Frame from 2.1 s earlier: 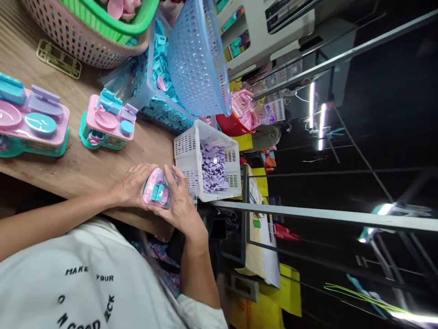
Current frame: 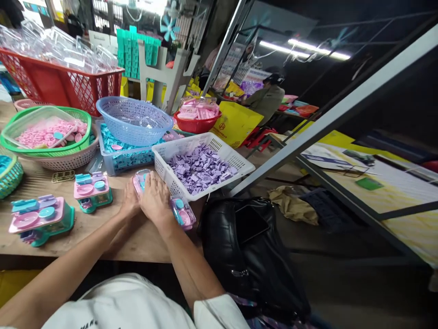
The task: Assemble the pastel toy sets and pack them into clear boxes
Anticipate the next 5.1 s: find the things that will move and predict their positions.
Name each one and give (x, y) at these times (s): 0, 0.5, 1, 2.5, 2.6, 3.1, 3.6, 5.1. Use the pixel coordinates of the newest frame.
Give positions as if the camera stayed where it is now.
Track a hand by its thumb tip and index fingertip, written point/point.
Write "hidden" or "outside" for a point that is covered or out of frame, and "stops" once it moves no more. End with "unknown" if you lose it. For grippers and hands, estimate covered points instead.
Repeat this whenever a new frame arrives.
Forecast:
pink and teal toy kitchen set with clear cover: (144, 184) (151, 193) stops
pink and teal toy kitchen set: (92, 191) (92, 191) (92, 191) (92, 191) (92, 191) (92, 191) (109, 192) (125, 207)
clear plastic cover: hidden hidden hidden (120, 224) (126, 225) (134, 229) (139, 236) (116, 199)
clear plastic cover: hidden hidden hidden (103, 234) (102, 232) (97, 232) (94, 241) (94, 241)
right hand: (142, 191)/(146, 175) (140, 118)/(143, 115) (132, 113)/(135, 114) (119, 234)/(110, 207) (124, 237)/(117, 205) (133, 249)/(132, 211) (138, 256)/(136, 214) (117, 216)/(103, 183)

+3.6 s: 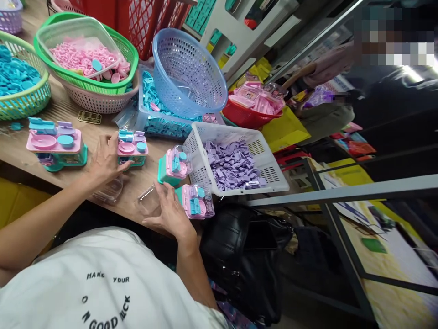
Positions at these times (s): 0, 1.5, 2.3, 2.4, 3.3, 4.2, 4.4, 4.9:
pink and teal toy kitchen set: (131, 149) (146, 171) (154, 174) (156, 174) (157, 177) stops
clear plastic cover: (149, 201) (155, 164) (157, 168) (158, 168) (159, 171) (161, 174) (159, 174) (156, 172)
left hand: (129, 161)/(117, 132) (140, 185)/(149, 149) (140, 186)/(151, 156) (141, 186)/(150, 159) (140, 189)/(150, 160) stops
right hand: (143, 218)/(153, 181) (138, 176)/(135, 137) (138, 176)/(136, 142) (138, 178)/(137, 144) (141, 182)/(139, 150) (144, 185)/(141, 156) (142, 183)/(138, 155) (136, 180)/(133, 152)

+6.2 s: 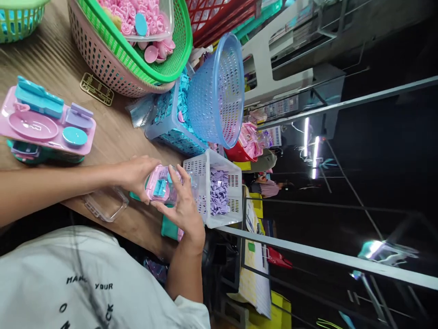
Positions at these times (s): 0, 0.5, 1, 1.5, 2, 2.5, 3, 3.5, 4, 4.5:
pink and teal toy kitchen set: (157, 185) (155, 160) (160, 162) stops
pink and teal toy kitchen set: (47, 124) (47, 124) (59, 139) (115, 181) (133, 186) (139, 193) (138, 194) (134, 202) stops
clear plastic cover: (168, 186) (166, 162) (171, 163) stops
clear plastic cover: (106, 202) (106, 202) (123, 209) (125, 217) (150, 209) (144, 200) (143, 200) (142, 205) (143, 209) (139, 208)
left hand: (148, 201)/(158, 173) (157, 187)/(169, 159) (76, 151)/(25, 99) (107, 212)/(89, 160) (134, 207)/(129, 154) (136, 214)/(131, 164) (136, 214)/(127, 162) (138, 223)/(132, 170) (138, 219)/(137, 184) (137, 219)/(137, 183)
right hand: (151, 199)/(167, 166) (150, 170)/(177, 146) (114, 226)/(132, 186) (122, 237)/(123, 195) (134, 223)/(144, 175) (133, 220)/(130, 177) (132, 221)/(132, 179) (135, 224)/(128, 186) (136, 226)/(129, 189) (136, 227)/(116, 187)

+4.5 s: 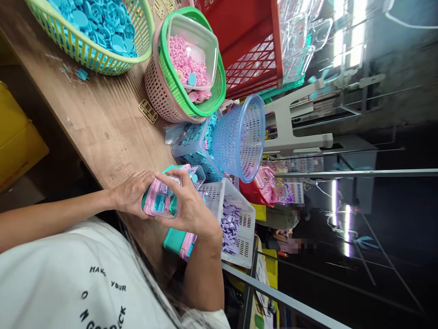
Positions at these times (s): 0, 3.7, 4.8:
pink and teal toy kitchen set: (159, 198) hidden outside
clear plastic cover: (165, 198) hidden outside

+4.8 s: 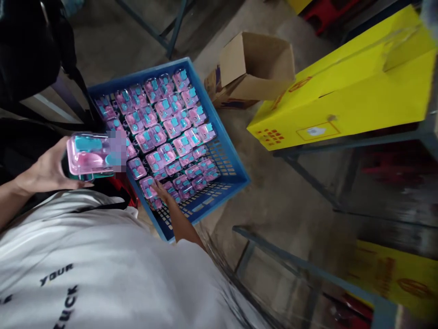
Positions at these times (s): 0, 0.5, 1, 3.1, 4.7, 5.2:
pink and teal toy kitchen set: (92, 156) (118, 159) (148, 160) hidden hidden hidden
clear plastic cover: (98, 154) (122, 157) (156, 162) hidden hidden hidden
left hand: (93, 180)/(88, 141) (111, 178)/(111, 148) (138, 178)/(144, 151) unknown

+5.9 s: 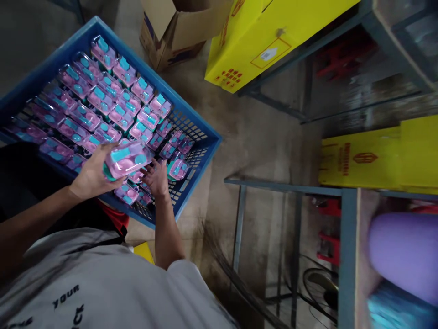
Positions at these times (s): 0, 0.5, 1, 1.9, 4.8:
pink and teal toy kitchen set: (127, 161) (156, 148) (150, 155) (151, 154) hidden
clear plastic cover: (129, 157) (163, 151) (150, 153) (151, 152) hidden
left hand: (125, 176)/(119, 145) (143, 177)/(150, 159) (128, 185)/(139, 175) (132, 184)/(144, 177) outside
right hand: (162, 160)/(148, 158) (168, 150)/(168, 146) (148, 148)/(158, 147) (176, 162)/(192, 160) unknown

